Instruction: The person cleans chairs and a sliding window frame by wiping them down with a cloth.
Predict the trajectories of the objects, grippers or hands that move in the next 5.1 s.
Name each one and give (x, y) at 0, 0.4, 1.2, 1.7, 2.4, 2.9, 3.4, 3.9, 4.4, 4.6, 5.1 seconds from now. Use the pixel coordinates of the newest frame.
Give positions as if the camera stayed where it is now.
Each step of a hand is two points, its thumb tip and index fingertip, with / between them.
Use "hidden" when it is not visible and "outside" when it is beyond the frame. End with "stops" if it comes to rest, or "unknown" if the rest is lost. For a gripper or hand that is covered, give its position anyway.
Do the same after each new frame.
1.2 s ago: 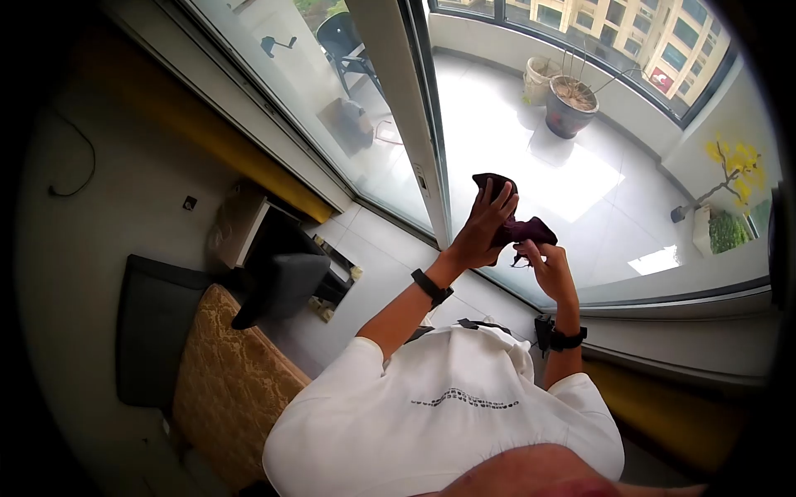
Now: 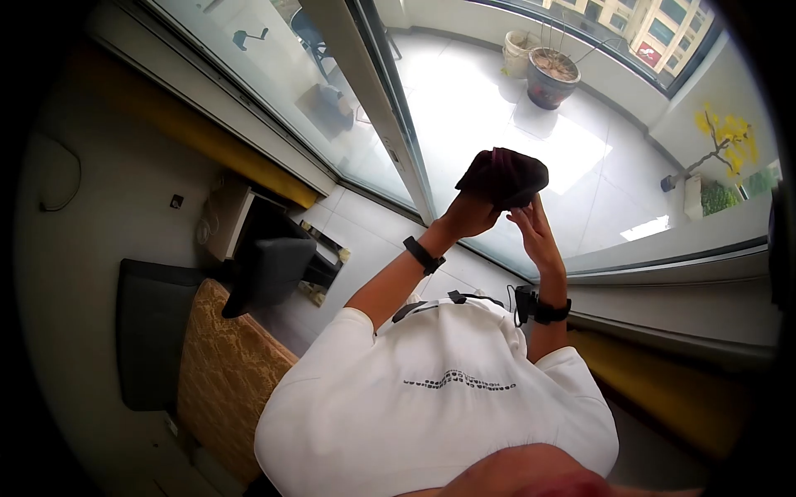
dark maroon cloth: (502, 176) (543, 170) (501, 180) (444, 171) (273, 273) (213, 304) (238, 275) (247, 237) (235, 267) (234, 284) (224, 300)
black padded chair: (267, 263) (267, 263) (267, 263) (267, 263) (267, 263) (267, 263) (267, 263) (267, 263) (251, 261) (250, 263) (240, 264)
left hand: (507, 202)/(518, 182) (538, 201)/(540, 174) (489, 184)/(479, 169) (434, 174)/(434, 169) (279, 287)/(277, 284) (219, 306)/(215, 307) (244, 279)/(233, 278) (250, 242)/(244, 236) (237, 277)/(229, 267) (233, 294)/(223, 288) (227, 309)/(221, 306)
right hand: (518, 206)/(519, 181) (554, 204)/(537, 199) (518, 190)/(515, 185) (454, 189)/(458, 161) (279, 274)/(269, 264) (231, 283)/(220, 278) (253, 274)/(238, 269) (255, 254)/(252, 253) (247, 278)/(241, 276) (253, 286)/(247, 277) (240, 299)/(230, 289)

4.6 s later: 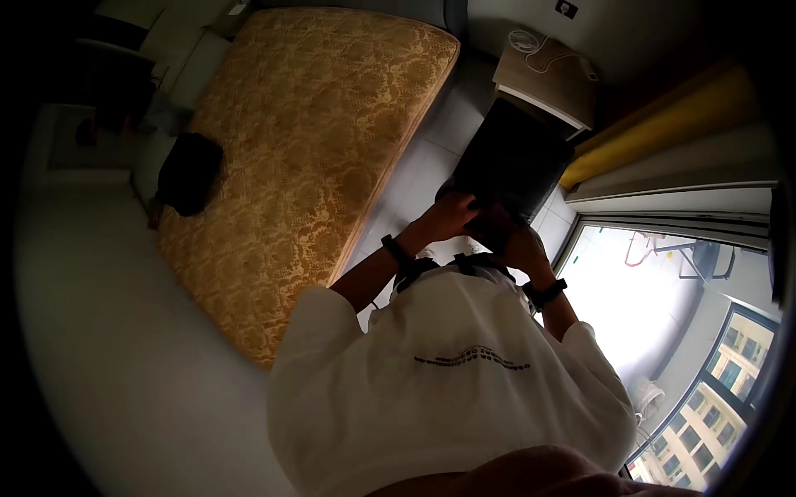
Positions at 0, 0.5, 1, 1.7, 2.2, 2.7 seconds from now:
dark maroon cloth: (491, 221) (465, 204) (462, 203) (444, 199) (474, 202) (516, 229)
black padded chair: (506, 171) (510, 175) (497, 169) (490, 171) (496, 171) (499, 173)
left hand: (479, 238)/(486, 209) (454, 222)/(456, 199) (451, 208)/(454, 187) (443, 215)/(445, 212) (452, 204)/(448, 184) (459, 206)/(460, 188)
right hand: (489, 257)/(500, 230) (471, 238)/(483, 210) (463, 235)/(482, 204) (445, 218)/(449, 190) (472, 214)/(477, 195) (514, 240)/(514, 221)

